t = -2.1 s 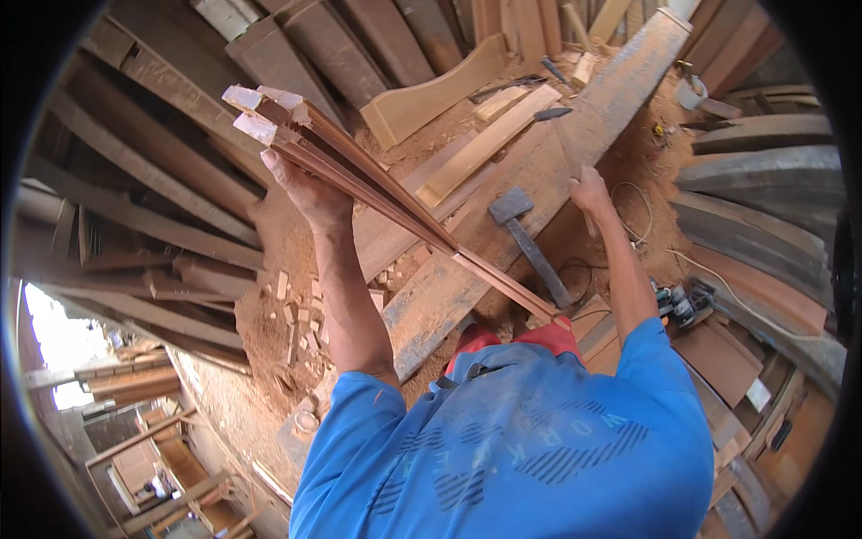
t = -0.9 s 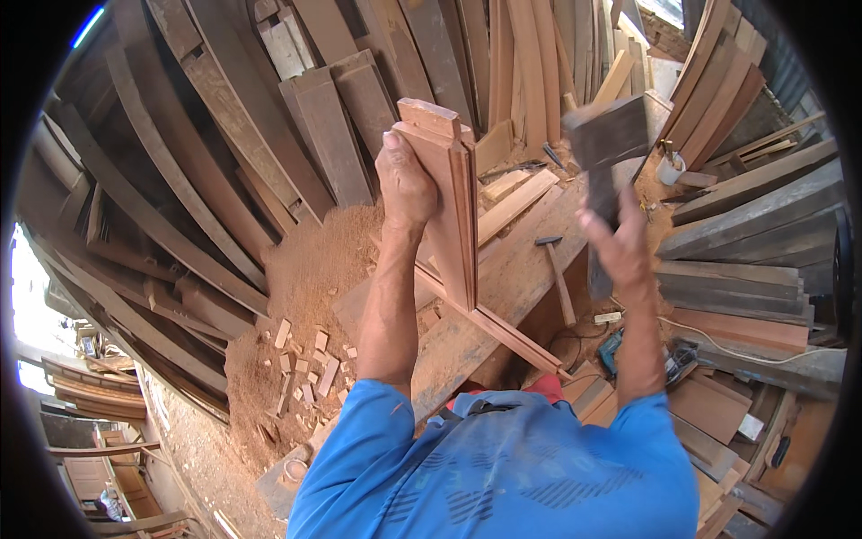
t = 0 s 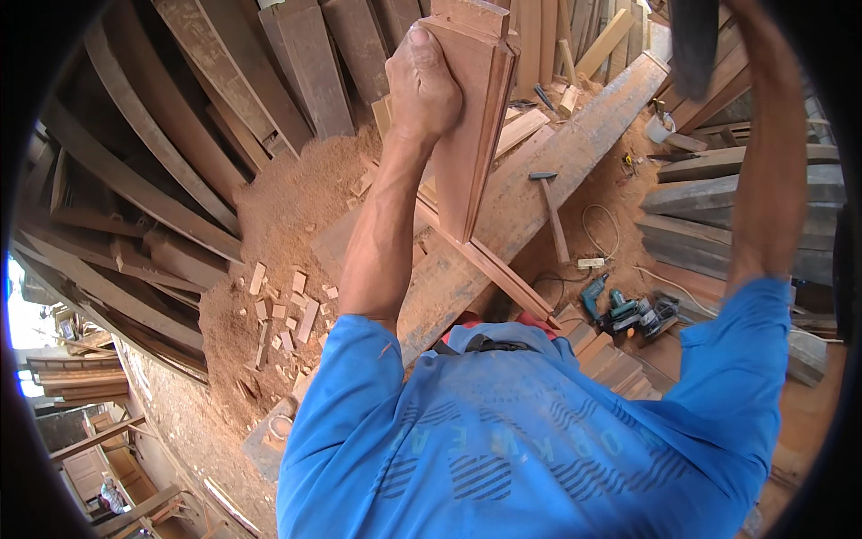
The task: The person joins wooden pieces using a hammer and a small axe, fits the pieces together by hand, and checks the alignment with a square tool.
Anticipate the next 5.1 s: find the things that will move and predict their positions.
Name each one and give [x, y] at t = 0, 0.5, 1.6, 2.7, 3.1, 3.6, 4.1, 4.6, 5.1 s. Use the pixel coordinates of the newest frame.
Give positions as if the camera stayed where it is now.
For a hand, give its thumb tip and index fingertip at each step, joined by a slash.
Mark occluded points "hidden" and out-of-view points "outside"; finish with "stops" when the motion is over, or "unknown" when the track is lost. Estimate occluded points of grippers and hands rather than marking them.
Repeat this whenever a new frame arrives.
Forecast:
T-shaped joined wooden boards: [465, 155] [447, 162] [467, 178] [409, 283] [414, 292] [454, 275] stops
small hammer with wooden handle: [552, 212] [552, 212] [552, 212] [552, 212] [552, 212] [552, 212] [552, 212] [558, 208] [523, 274]
left hand: [442, 25]/[478, 31] [401, 34]/[440, 35] [358, 184]/[258, 142] [284, 392]/[279, 391] [367, 377]/[365, 385] [462, 272]/[426, 258] [457, 273]/[423, 255] [456, 278]/[417, 250] [451, 300]/[426, 261]

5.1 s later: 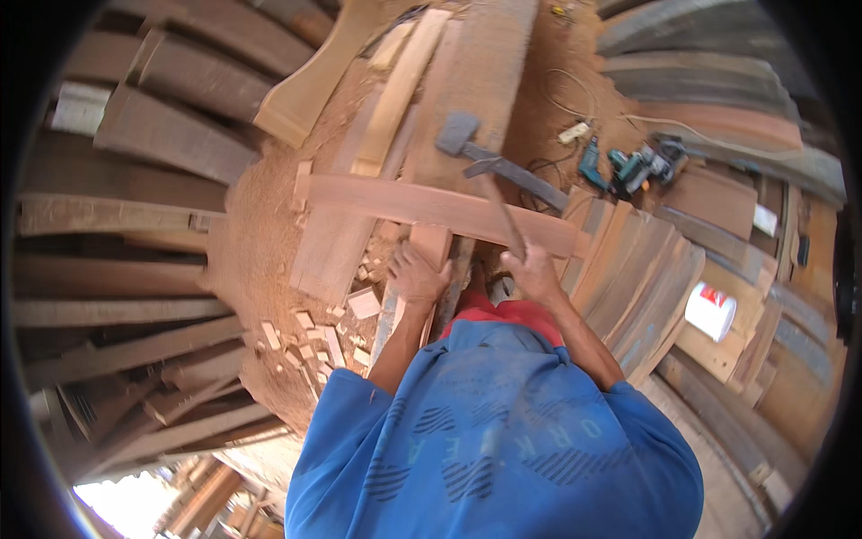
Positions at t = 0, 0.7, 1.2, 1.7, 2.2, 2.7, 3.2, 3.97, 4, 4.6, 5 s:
small hammer with wooden handle: [501, 210] [524, 269] [508, 254] [470, 262] [467, 268] [484, 227] [486, 194] [489, 128] [489, 127] [500, 125] [507, 180]
left hand: [446, 264]/[399, 242] [438, 258]/[393, 243] [378, 211]/[353, 195] [385, 191]/[374, 175] [386, 190]/[372, 175] [395, 196]/[380, 166] [427, 225]/[422, 184] [424, 224]/[422, 183] [424, 223]/[422, 183] [425, 229]/[425, 186] [428, 222]/[433, 183]
right hand: [505, 257]/[513, 237] [527, 308]/[536, 294] [509, 291]/[522, 282] [486, 295]/[506, 291] [480, 301]/[499, 301] [496, 266]/[513, 256] [513, 209]/[513, 190] [501, 162]/[504, 142] [501, 162]/[505, 141] [512, 165]/[524, 163] [507, 240]/[510, 249]

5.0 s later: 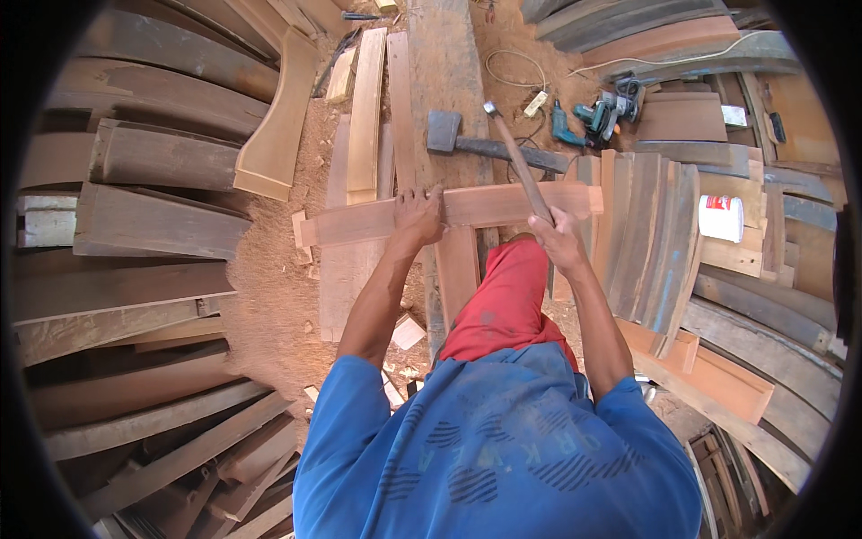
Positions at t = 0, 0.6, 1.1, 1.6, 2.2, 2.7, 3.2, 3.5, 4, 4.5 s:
T-shaped joined wooden boards: [457, 240] [441, 240] [457, 264] [459, 258] [468, 252] [475, 262] [473, 286] [474, 288] [483, 304] [475, 273]
small hammer with wooden handle: [516, 159] [602, 181] [525, 139] [479, 88] [462, 81] [468, 85] [468, 85] [468, 85] [471, 83] [407, 196]
left hand: [444, 228]/[436, 189] [428, 232]/[422, 194] [435, 231]/[421, 209] [451, 253]/[444, 263] [457, 240]/[442, 252] [460, 259]/[447, 269] [459, 287]/[453, 295] [458, 287]/[453, 295] [467, 303]/[460, 309] [412, 184]/[409, 184]
right hand: [533, 217]/[537, 225] [614, 251]/[609, 251] [552, 184]/[556, 196] [503, 120]/[509, 113] [488, 148]/[487, 135] [505, 235]/[495, 220] [496, 204]/[488, 177] [495, 170]/[488, 142] [482, 100]/[486, 82] [467, 215]/[459, 200]

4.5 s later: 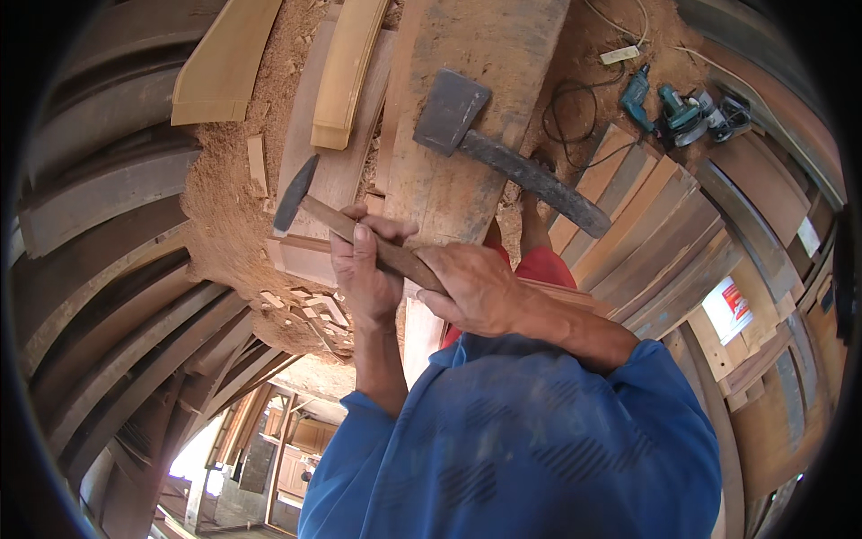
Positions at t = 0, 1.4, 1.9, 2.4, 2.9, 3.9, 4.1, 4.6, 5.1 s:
small hammer with wooden handle: [357, 233] [391, 328] [414, 298] [410, 310] [404, 282] [448, 351] [446, 348] [420, 333] [413, 335]
left hand: [362, 231]/[366, 206] [406, 308]/[398, 320] [426, 281]/[422, 284] [418, 285]/[412, 292] [420, 271]/[408, 286] [426, 351]/[430, 347] [428, 340]/[433, 340] [421, 328]/[409, 331] [424, 330]/[410, 333]
right hand: [428, 286]/[427, 252] [498, 184]/[504, 148] [504, 161]/[518, 120] [502, 167]/[513, 126] [577, 205]/[577, 179] [469, 264]/[451, 230] [478, 251]/[460, 219] [445, 247]/[407, 210] [446, 245]/[410, 218]

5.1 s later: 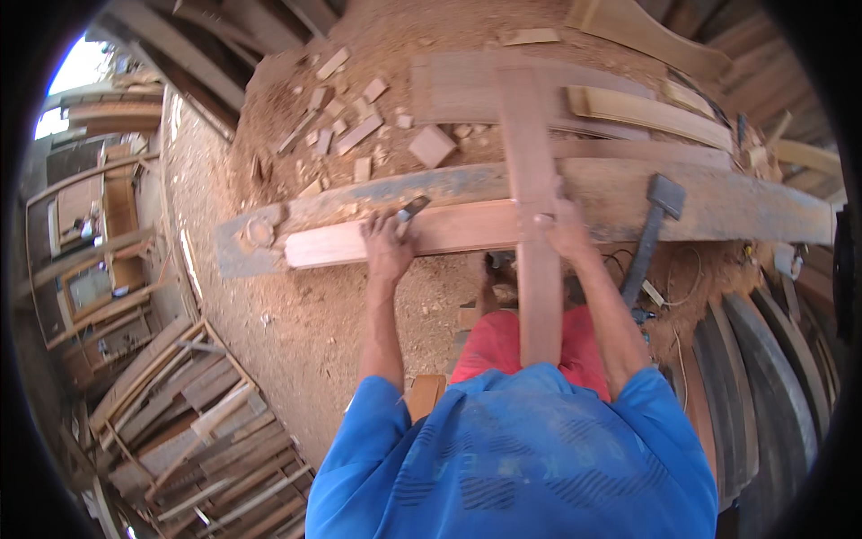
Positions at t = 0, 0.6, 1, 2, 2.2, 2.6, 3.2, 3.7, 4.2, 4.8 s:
small hammer with wooden handle: [396, 224] [446, 225] [516, 215] [535, 202] [503, 187] [467, 203] [468, 204] [532, 219] [528, 209] [528, 206]
large dark axe-like mallet: [651, 232] [651, 232] [651, 232] [657, 240] [675, 239] [674, 241] [675, 247] [676, 241] [687, 260] [618, 259]
left hand: [413, 233]/[398, 220] [464, 236]/[443, 226] [533, 221]/[513, 203] [546, 211]/[531, 198] [517, 204]/[497, 190] [479, 225]/[472, 177] [486, 224]/[465, 188] [534, 230]/[525, 215] [535, 219]/[525, 206] [541, 217]/[532, 209]
right hand: [541, 217]/[553, 179] [520, 213]/[535, 174] [535, 216]/[543, 188] [636, 253]/[643, 244] [654, 247]/[659, 247] [657, 242]/[657, 247] [652, 244]/[657, 242] [653, 240]/[652, 247] [664, 263]/[662, 269] [600, 270]/[602, 267]

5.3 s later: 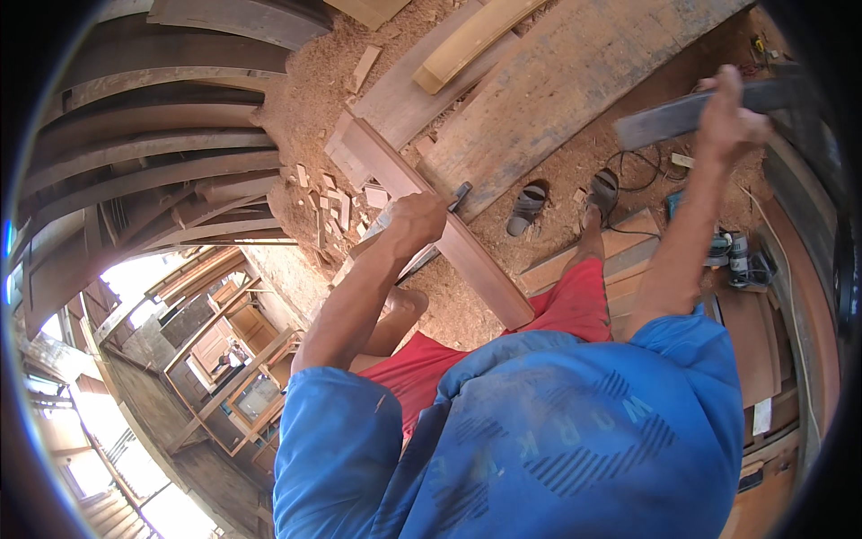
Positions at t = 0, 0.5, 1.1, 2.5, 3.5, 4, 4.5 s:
T-shaped joined wooden boards: [442, 234] [442, 234] [442, 234] [442, 234] [427, 223] [441, 210] [451, 194]
small hammer with wooden handle: [419, 220] [413, 224] [438, 214] [424, 215] [539, 143] stops
large dark axe-like mallet: [727, 105] [527, 157] [605, 137] [566, 138] [558, 140] stops
left hand: [431, 217]/[444, 207] [426, 223]/[434, 217] [460, 210]/[457, 208] [450, 202]/[450, 202] [423, 246]/[400, 225] [436, 220]/[420, 204] [445, 211]/[429, 190]
right hand: [709, 66]/[692, 89] [516, 179]/[526, 177] [595, 139]/[603, 146] [575, 148]/[590, 123] [518, 141]/[510, 129] [518, 137]/[505, 115] [519, 135]/[510, 129]

